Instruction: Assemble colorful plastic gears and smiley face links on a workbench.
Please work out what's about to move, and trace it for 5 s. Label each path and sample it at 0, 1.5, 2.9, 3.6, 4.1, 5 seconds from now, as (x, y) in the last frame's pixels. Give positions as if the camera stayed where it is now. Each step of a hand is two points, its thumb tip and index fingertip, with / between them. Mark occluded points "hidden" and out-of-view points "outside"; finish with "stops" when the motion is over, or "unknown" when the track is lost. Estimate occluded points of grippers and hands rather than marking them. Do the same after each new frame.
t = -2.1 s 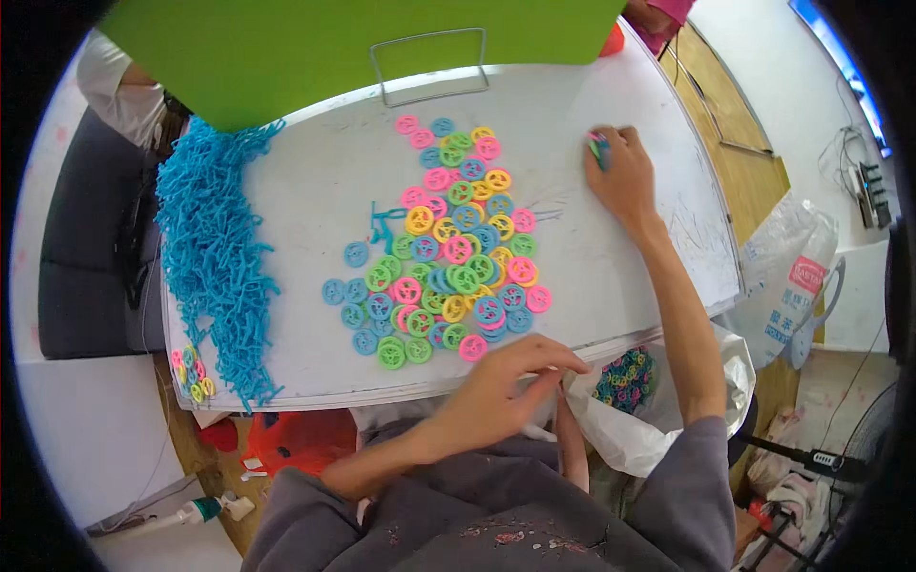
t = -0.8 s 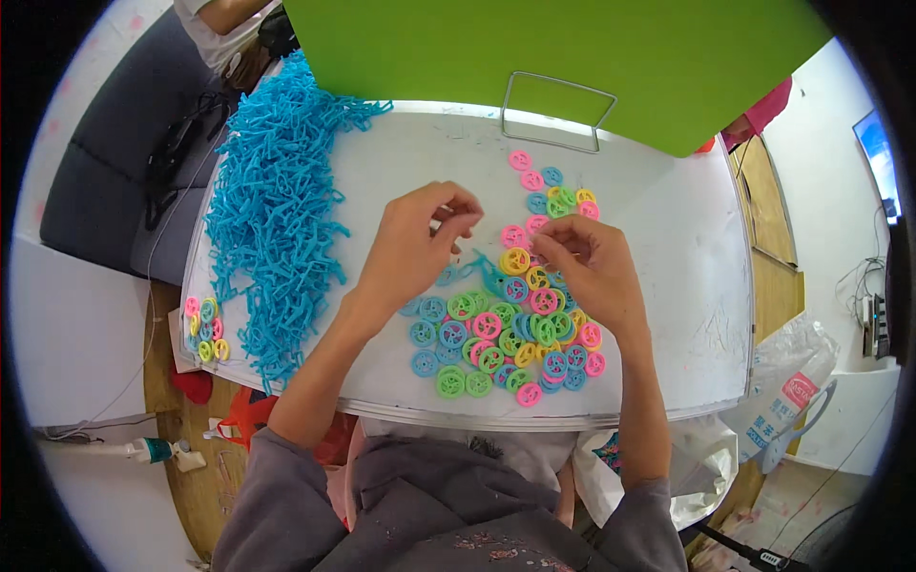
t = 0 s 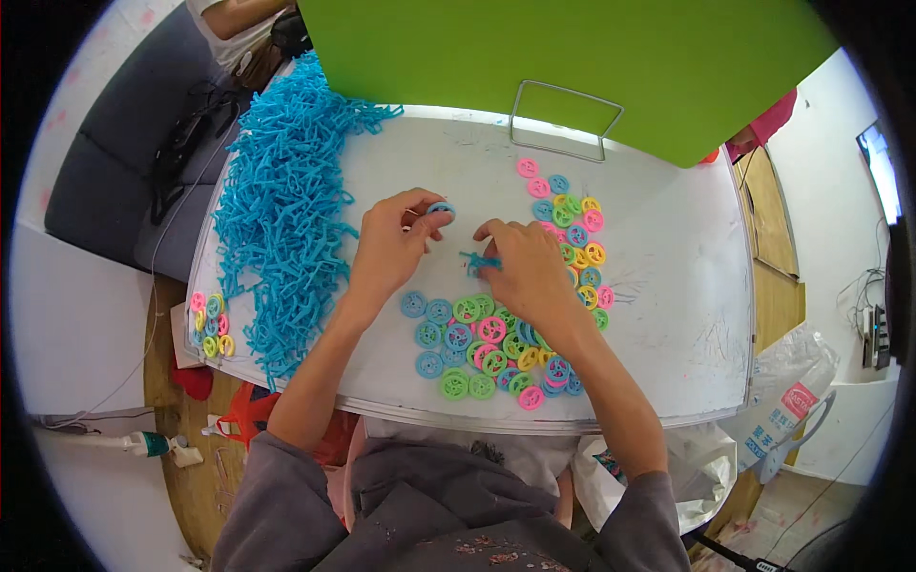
blue plastic bike frame: (482, 262) (527, 244) (518, 256) (519, 260) (514, 264) (570, 226)
blue plastic wheel: (441, 210) (481, 240) (496, 241) (500, 245) (490, 250) (568, 250)
left hand: (445, 219)/(444, 210) (488, 243)/(486, 241) (486, 233)/(498, 215) (490, 240)/(499, 226) (486, 240)/(499, 234) (514, 285)/(506, 274)
right hand: (485, 270)/(490, 253) (514, 245)/(512, 239) (518, 252)/(519, 237) (519, 250)/(520, 241) (518, 253)/(518, 243) (580, 241)/(579, 224)

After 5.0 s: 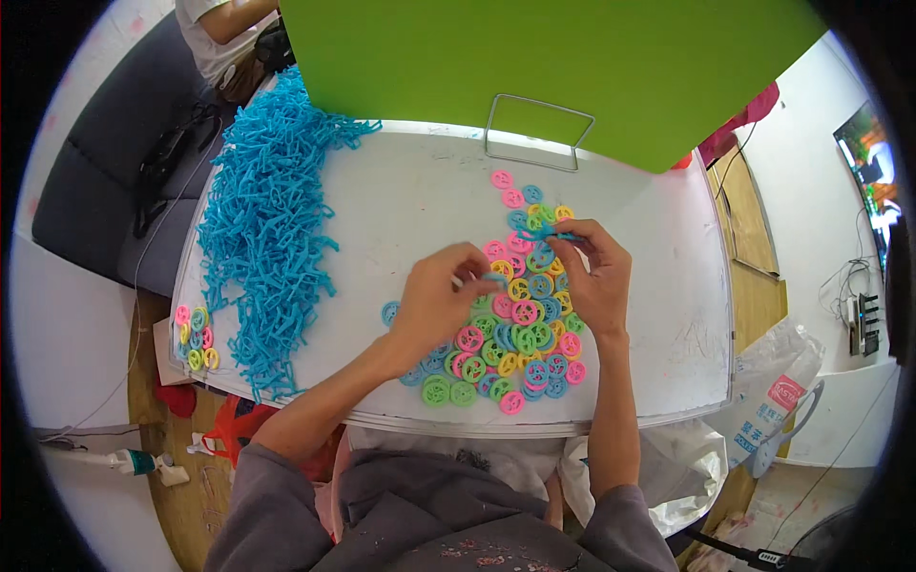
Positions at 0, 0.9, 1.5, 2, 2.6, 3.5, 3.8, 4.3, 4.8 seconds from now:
blue plastic bike frame: (545, 233) (508, 264) (499, 261) (502, 264) (497, 251) (662, 305) stops
blue plastic wheel: (542, 255) hidden hidden (508, 289) (508, 267) hidden hidden hidden hidden
blue plastic wheel: (491, 277) (476, 256) (479, 261) (486, 261) (480, 251) (651, 295) stops
left hand: (492, 292)/(484, 281) (472, 254)/(470, 254) (466, 257)/(468, 254) (467, 259)/(473, 253) (465, 256)/(466, 245) (386, 258)/(385, 245) (317, 240)/(313, 224) (354, 242)/(354, 227) (479, 235)/(482, 230)
right hand: (555, 246)/(553, 229) (535, 265)/(518, 252) (516, 270)/(509, 255) (513, 268)/(508, 258) (516, 259)/(514, 248) (677, 302)/(683, 286) (601, 250)/(594, 232) (535, 249)/(526, 240) (497, 262)/(501, 239)

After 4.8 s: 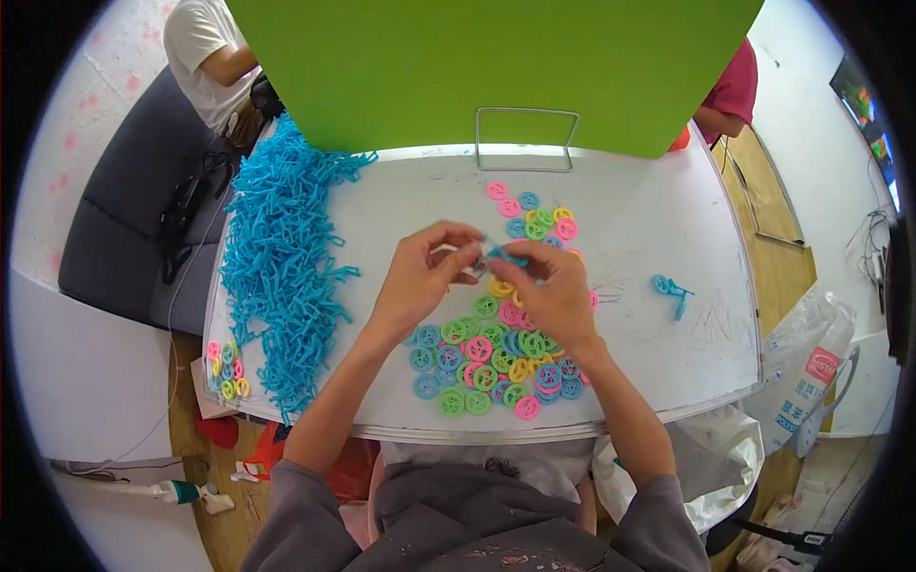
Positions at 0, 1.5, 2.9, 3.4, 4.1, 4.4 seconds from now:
yellow plastic wheel: hidden (478, 256) (484, 259) (563, 263) (554, 265) (548, 266)
yellow plastic wheel: hidden hidden hidden (504, 281) (482, 258) (474, 258)
left hand: (474, 248)/(478, 243) (478, 258)/(484, 247) (479, 251)/(486, 245) (500, 269)/(494, 261) (478, 252)/(475, 253) (470, 251)/(468, 254)
right hand: (495, 272)/(499, 249) (507, 260)/(502, 258) (510, 266)/(507, 251) (532, 265)/(527, 241) (531, 267)/(525, 253) (517, 270)/(514, 254)

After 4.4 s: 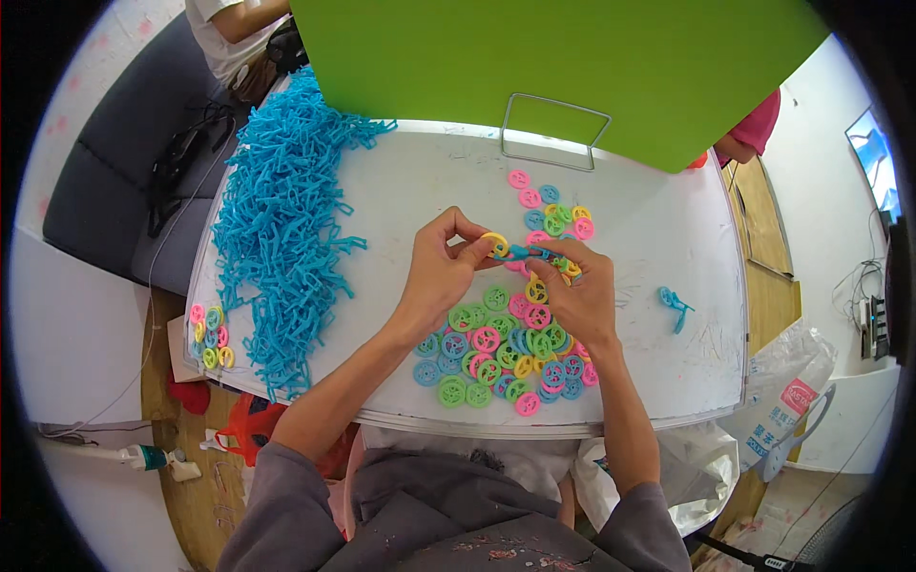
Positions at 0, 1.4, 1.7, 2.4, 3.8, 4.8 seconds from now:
blue plastic bike frame: (528, 253) (544, 249) (601, 278) hidden (688, 305) (688, 305)
yellow plastic wheel: (568, 265) (576, 266) hidden hidden (687, 326) (687, 326)
yellow plastic wheel: (494, 246) (509, 250) (570, 275) hidden (669, 303) (669, 303)
blue plastic bike frame: hidden hidden hidden (481, 235) (550, 259) (549, 252)
left hand: (488, 238)/(486, 241) (507, 250)/(510, 230) (500, 254)/(512, 231) (443, 200)/(448, 198) (514, 248)/(510, 249) (510, 250)/(511, 246)
right hand: (534, 264)/(533, 248) (549, 255)/(550, 241) (606, 286)/(606, 273) (654, 279)/(669, 245) (538, 268)/(538, 259) (547, 255)/(540, 260)

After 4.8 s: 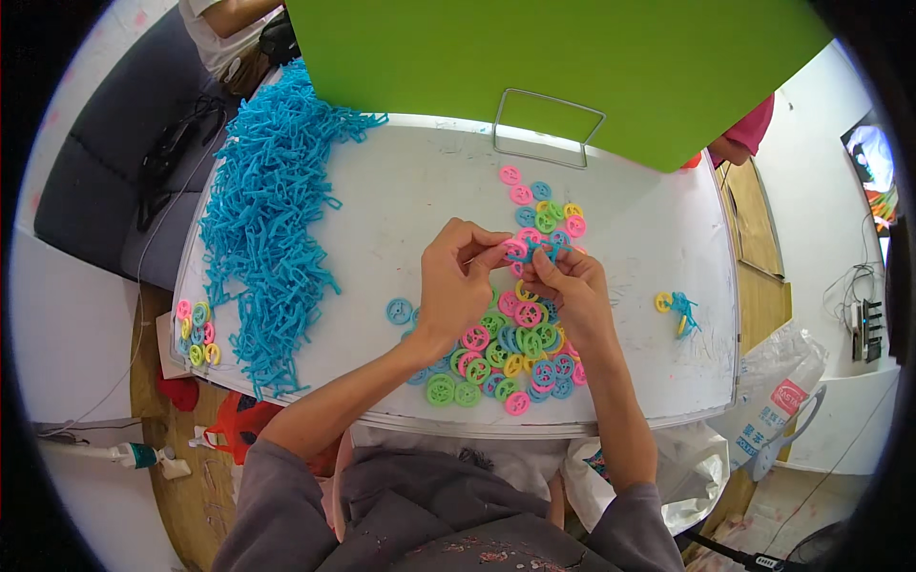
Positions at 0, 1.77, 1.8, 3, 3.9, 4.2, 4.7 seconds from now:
blue plastic bike frame: (541, 249) (538, 260) (538, 260) (536, 271) (518, 261) (520, 261) (512, 264)
pink plastic wheel: (515, 250) (520, 249) (521, 249) (531, 297) (506, 295) (512, 288) (503, 288)
pink plastic wheel: hidden hidden hidden (518, 246) (505, 247) (507, 246) (500, 248)
left hand: (501, 246)/(502, 242) (518, 245)/(521, 237) (518, 245)/(521, 238) (504, 248)/(510, 240) (501, 241)/(507, 239) stops
right hand: (539, 252)/(531, 257) (551, 249)/(550, 248) (549, 249)/(549, 247) (538, 246)/(525, 251) (519, 261)/(519, 264) (521, 261)/(536, 286) (514, 262)/(530, 284)

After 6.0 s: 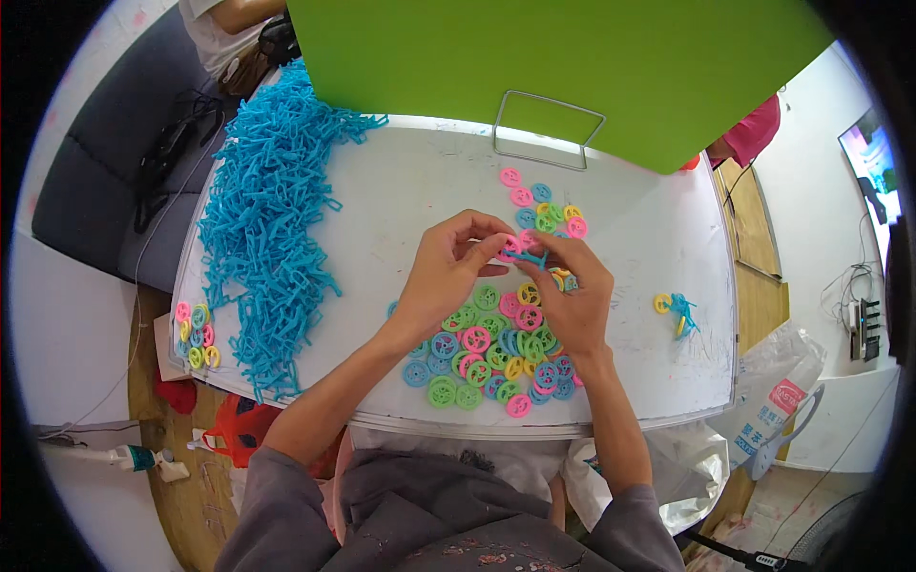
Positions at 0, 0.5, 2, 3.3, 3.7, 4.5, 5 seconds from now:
blue plastic bike frame: (527, 257) (666, 286) (670, 309) stops
pink plastic wheel: (590, 305) (661, 314) (663, 329) stops
pink plastic wheel: (510, 247) (646, 278) (653, 298) stops
pile of blue plastic frames: (268, 219) (268, 219) (269, 199) (301, 217) (299, 202) stops
blue plastic bike frame: hidden hidden hidden hidden hidden (374, 221) (508, 240)
left hand: (504, 242)/(509, 238) (355, 211)/(358, 187) (310, 251)/(300, 217) (298, 322)/(275, 266) (279, 284)/(284, 225) (363, 249)/(385, 157) (532, 198)/(512, 124)
right hand: (537, 262)/(536, 237) (663, 288)/(669, 263) (332, 189)/(325, 168) (344, 236)/(341, 208) (349, 263)/(340, 218) (382, 240)/(382, 203) (497, 252)/(495, 210)

